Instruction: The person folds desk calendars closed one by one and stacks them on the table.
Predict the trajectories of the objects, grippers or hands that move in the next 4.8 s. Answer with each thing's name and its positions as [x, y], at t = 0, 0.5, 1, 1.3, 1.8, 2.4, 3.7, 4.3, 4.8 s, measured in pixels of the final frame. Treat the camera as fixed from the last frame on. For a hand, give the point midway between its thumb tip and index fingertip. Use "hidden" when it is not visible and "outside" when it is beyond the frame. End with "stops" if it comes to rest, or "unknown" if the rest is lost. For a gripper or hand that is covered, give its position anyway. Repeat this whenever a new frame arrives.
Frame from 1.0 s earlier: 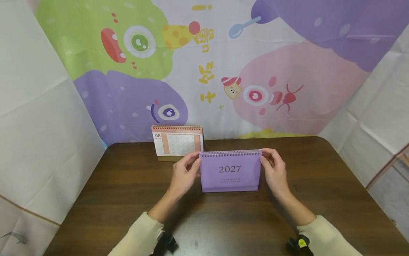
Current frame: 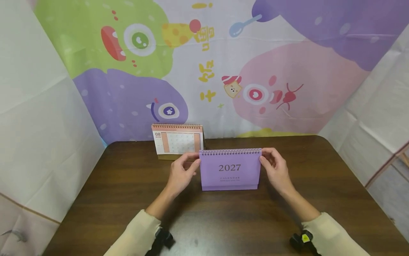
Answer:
purple 2027 desk calendar: [230, 169] [231, 169] [231, 171] [231, 170] [232, 169] [232, 173] [234, 187] stops
left hand: [199, 156] [200, 156] [200, 155] [200, 154] [200, 152] [201, 156] [205, 170] [206, 173] [205, 168]
right hand: [255, 153] [255, 152] [255, 150] [255, 149] [254, 148] [251, 152] [246, 167] [245, 169] [248, 164]

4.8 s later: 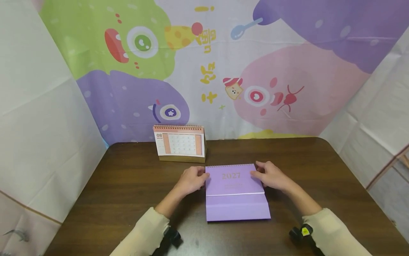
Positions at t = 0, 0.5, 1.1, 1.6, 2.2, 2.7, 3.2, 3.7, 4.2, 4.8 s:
left hand: [206, 169] [209, 166] [217, 176] [221, 183] [221, 186] stops
right hand: [249, 166] [244, 163] [234, 174] [230, 183] unknown

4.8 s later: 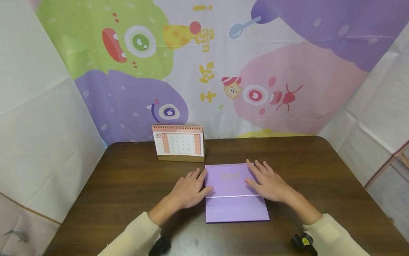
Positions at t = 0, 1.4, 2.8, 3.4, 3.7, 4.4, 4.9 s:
purple 2027 desk calendar: [233, 191] [234, 191] [237, 185] [247, 181] [254, 180] [266, 177] [274, 174]
left hand: [208, 175] [211, 180] [216, 183] [226, 178] [232, 176] [245, 172] [254, 171]
right hand: [242, 168] [243, 173] [242, 174] [250, 170] [255, 168] [265, 163] [271, 159]

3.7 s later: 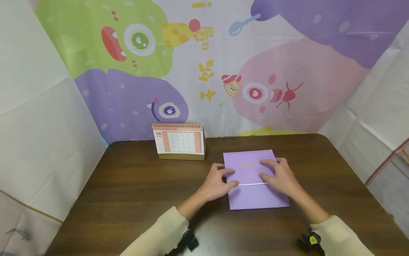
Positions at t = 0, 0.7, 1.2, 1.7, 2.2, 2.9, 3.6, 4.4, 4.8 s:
purple 2027 desk calendar: [254, 178] [266, 175] [274, 172] [279, 170] stops
left hand: [232, 174] [245, 170] [255, 169] [260, 165] [263, 164] [265, 166] [265, 167] [257, 163] [247, 164]
right hand: [255, 166] [265, 161] [272, 157] [277, 155] [278, 153] [280, 155] [281, 156] [277, 152] [272, 152]

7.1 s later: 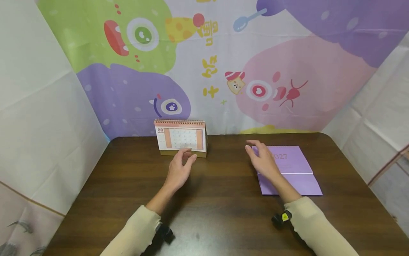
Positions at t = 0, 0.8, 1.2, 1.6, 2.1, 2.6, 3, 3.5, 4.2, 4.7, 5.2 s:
left hand: [192, 151] [170, 146] [165, 143] [161, 139] [157, 136] [155, 135] [159, 135] [160, 136] [164, 136] [166, 136] [167, 135]
right hand: [242, 142] [232, 140] [225, 138] [219, 136] [210, 131] [206, 128] [205, 130] [203, 131] [206, 131] [209, 132] [210, 133]

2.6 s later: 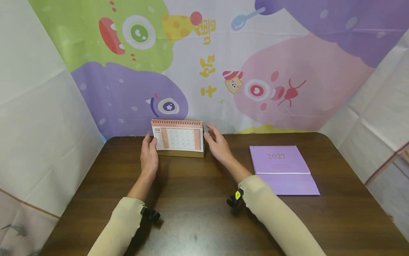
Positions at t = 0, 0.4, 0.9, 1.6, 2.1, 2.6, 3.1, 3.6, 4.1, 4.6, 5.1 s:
pink and white desk calendar: [178, 138] [179, 138] [178, 139] [182, 139] [185, 140] [187, 140] [188, 142] [188, 143] [188, 145] stops
left hand: [152, 135] [156, 135] [158, 136] [161, 136] [163, 136] [165, 135] [166, 134] [167, 132] [168, 131] [168, 132] [174, 129]
right hand: [204, 128] [202, 130] [201, 130] [204, 131] [207, 132] [208, 133] [209, 138] [210, 142] [208, 148] [205, 153] [208, 149]

